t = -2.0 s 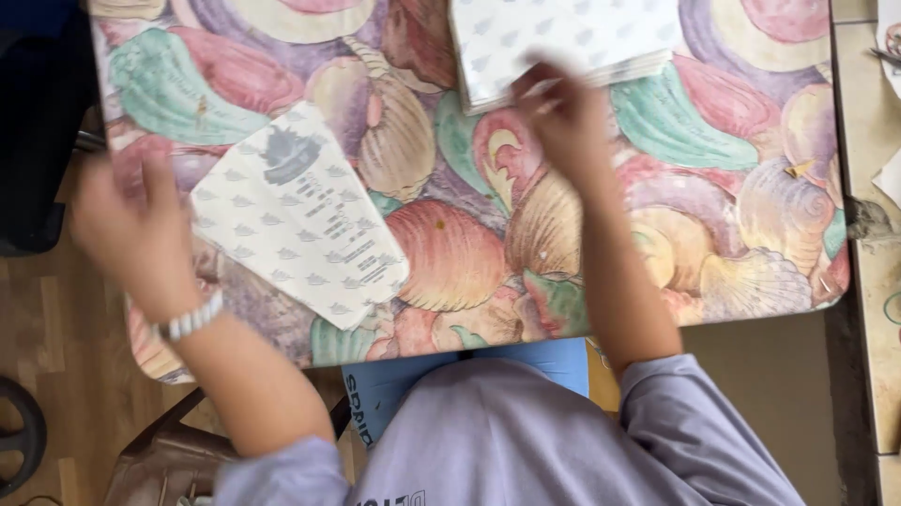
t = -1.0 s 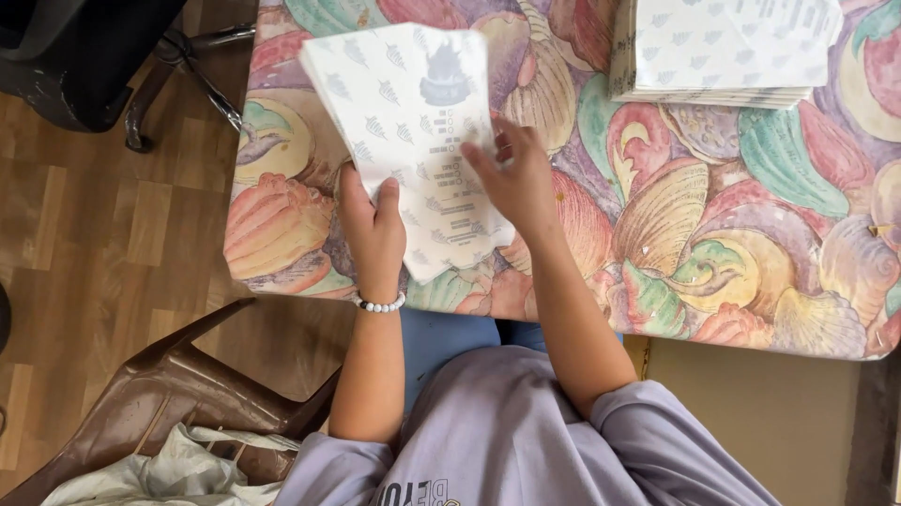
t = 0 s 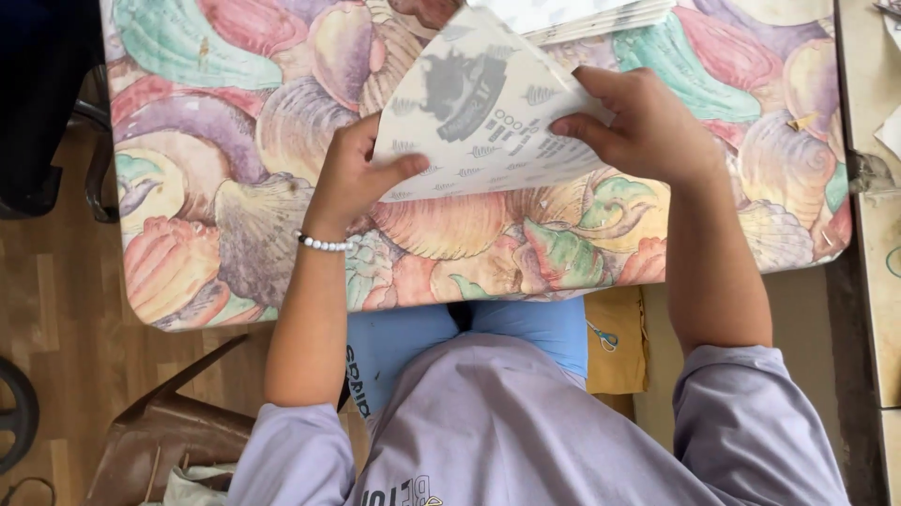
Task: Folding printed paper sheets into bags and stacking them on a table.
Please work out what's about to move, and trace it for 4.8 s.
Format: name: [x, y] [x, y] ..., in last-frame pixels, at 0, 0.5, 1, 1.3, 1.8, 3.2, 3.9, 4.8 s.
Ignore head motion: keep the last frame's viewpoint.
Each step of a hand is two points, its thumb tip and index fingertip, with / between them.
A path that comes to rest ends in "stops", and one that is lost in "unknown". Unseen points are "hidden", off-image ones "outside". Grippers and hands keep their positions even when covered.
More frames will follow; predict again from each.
thin stack of printed paper sheets: [486, 119] [488, 129] [484, 138] [502, 164] [413, 342] [481, 167] [460, 188] [499, 189]
left hand: [430, 162]/[424, 124] [421, 185]/[417, 165] [410, 188]/[398, 141] [407, 175]/[423, 167] [299, 321]/[296, 340] [403, 211]/[400, 199] [398, 179]/[369, 167] [416, 200]/[410, 183]
right hand: [556, 127]/[605, 120] [559, 145]/[584, 87] [563, 149]/[595, 119] [562, 149]/[583, 136] [581, 319]/[588, 320] [592, 157]/[586, 140] [558, 184]/[558, 185] [587, 169]/[613, 136]

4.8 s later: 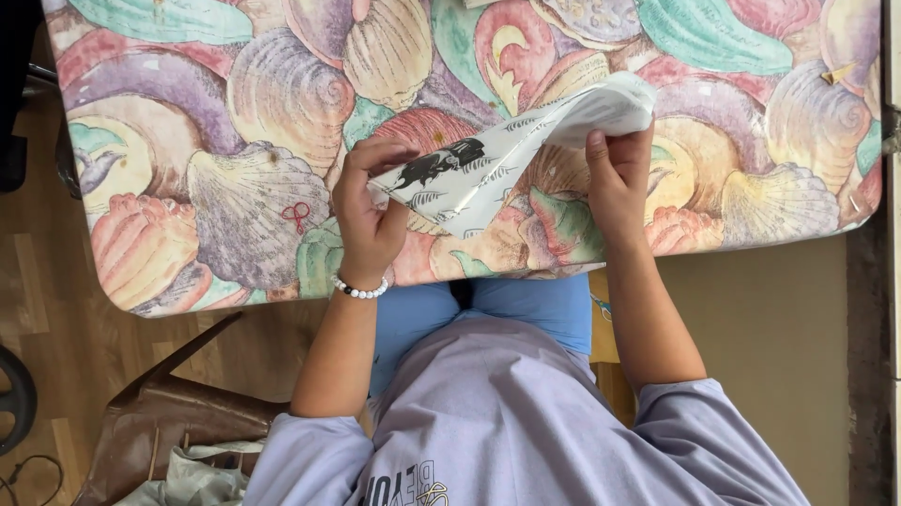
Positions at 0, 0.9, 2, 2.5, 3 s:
thin stack of printed paper sheets: [500, 157] [474, 171] [479, 174] [461, 170] [457, 192]
left hand: [409, 173]/[402, 153] [409, 189]/[347, 139] [365, 232]/[321, 182] [331, 245]/[297, 205] [358, 343]/[369, 341]
right hand: [598, 134]/[629, 95] [585, 167]/[625, 120] [438, 194]/[444, 141] [432, 190]/[441, 130] [599, 338]/[603, 348]

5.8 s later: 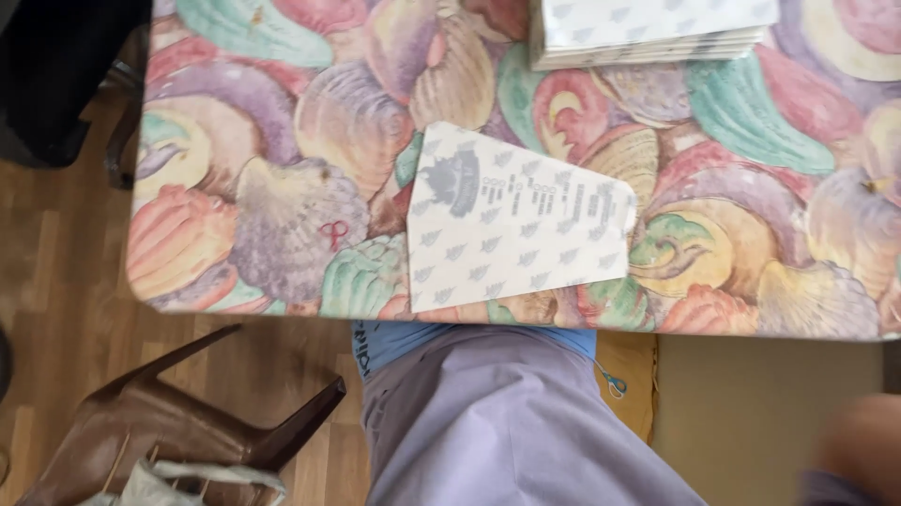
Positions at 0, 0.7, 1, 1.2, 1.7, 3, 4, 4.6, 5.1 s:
thin stack of printed paper sheets: [510, 222] [510, 222] [514, 220] [515, 219] [503, 217] [485, 205] [530, 230] stops
tapered printed paper bag sheet: hidden hidden hidden hidden hidden [525, 210] [522, 156] [589, 278] [606, 279]
right hand: [761, 244]/[785, 216] [520, 178]/[526, 153] [532, 160]/[530, 157] [542, 152]/[533, 152] [552, 153]/[550, 142] [501, 129]/[502, 124] [626, 177]/[711, 114] [652, 248]/[782, 150] [644, 242]/[677, 261]

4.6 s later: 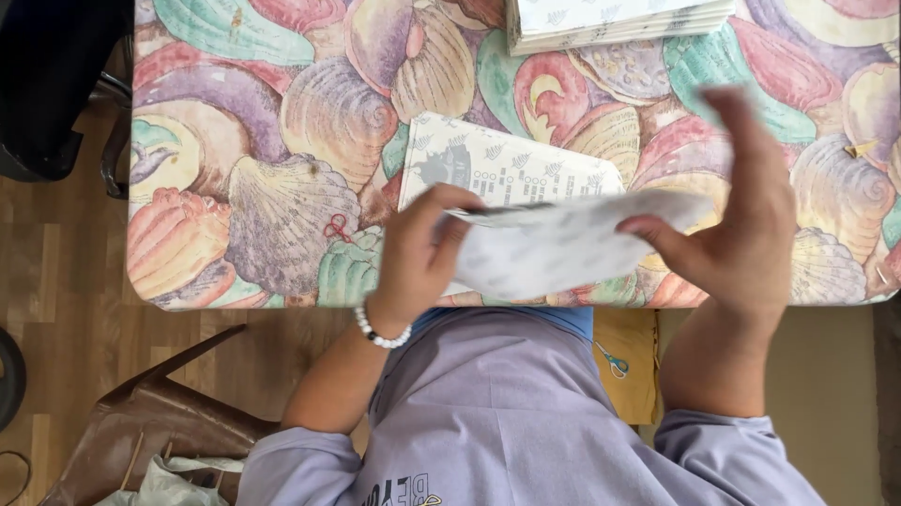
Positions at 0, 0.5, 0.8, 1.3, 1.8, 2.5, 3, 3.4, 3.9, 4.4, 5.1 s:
thin stack of printed paper sheets: [500, 183] [500, 183] [484, 191] [488, 194] [317, 97] [327, 98] stops
tapered printed paper bag sheet: [563, 246] [590, 253] [580, 244] [583, 245] [602, 190] [561, 154] [535, 168] [557, 160] [558, 162] [566, 176] [545, 172]
left hand: [466, 212]/[474, 202] [427, 197]/[396, 171] [433, 198]/[412, 187] [447, 192]/[447, 181] [247, 72]/[255, 60] [472, 164]/[477, 157] [457, 174]/[458, 169] [457, 164]/[456, 164] [456, 164]/[458, 169] [461, 188]/[466, 181] [463, 193]/[458, 187]
right hand: [622, 213]/[730, 106] [624, 214]/[656, 230] [624, 210]/[659, 229] [632, 209]/[649, 228] [650, 152]/[682, 168] [632, 162]/[721, 62] [625, 170]/[662, 123] [649, 172]/[701, 132] [653, 183]/[706, 144] [648, 204]/[711, 167] [610, 145]/[619, 130]

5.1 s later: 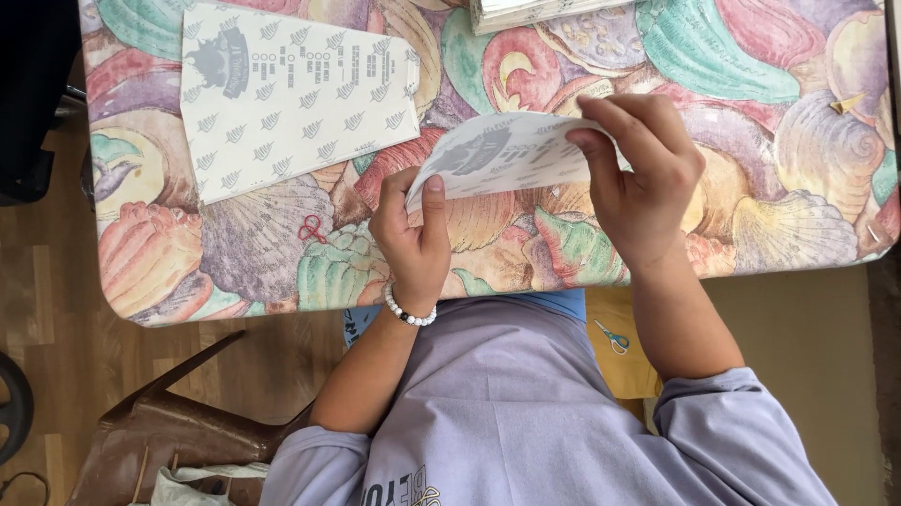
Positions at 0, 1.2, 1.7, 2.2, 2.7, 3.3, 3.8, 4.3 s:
tapered printed paper bag sheet: [514, 155] [540, 224] [538, 225] [539, 221] [541, 223] stops
left hand: [432, 183]/[428, 177] [448, 158]/[456, 167] [455, 171]/[450, 178] [461, 169]/[453, 175] [445, 174]/[444, 171] [488, 205]/[500, 163] [504, 197]/[530, 156] [507, 204]/[529, 161]
right hand: [578, 121]/[586, 104] [542, 154]/[539, 159] [536, 166]/[546, 176] [528, 173]/[543, 175] [526, 178]/[523, 169] [537, 174]/[542, 172] [576, 163]/[589, 167] [588, 166]/[587, 170]

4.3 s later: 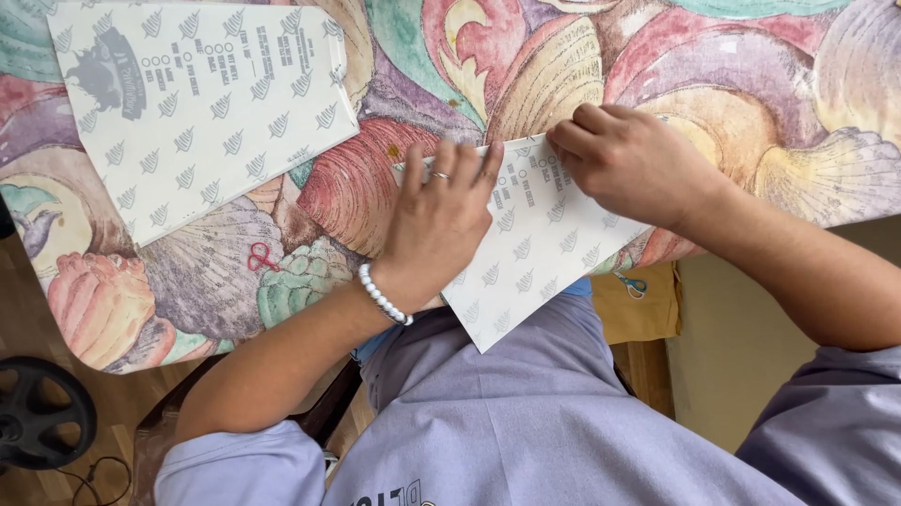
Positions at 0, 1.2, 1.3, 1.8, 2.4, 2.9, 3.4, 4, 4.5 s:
tapered printed paper bag sheet: [524, 225] [543, 212] [545, 212] [544, 213] [529, 216] [520, 223] [526, 214] [633, 228] [527, 132]
left hand: [479, 201]/[499, 148] [526, 180]/[561, 129] [529, 181]/[562, 126] [531, 182]/[563, 128] [465, 231]/[433, 154] [463, 235]/[422, 162] [457, 231]/[420, 159] [497, 230]/[476, 155] [426, 131]/[388, 97]
right hand: [572, 143]/[571, 148] [675, 119]/[663, 114] [695, 113]/[663, 105] [659, 143]/[602, 117] [692, 145]/[642, 113] [487, 202]/[454, 138] [701, 154]/[669, 110] [698, 249]/[743, 142] [600, 93]/outside

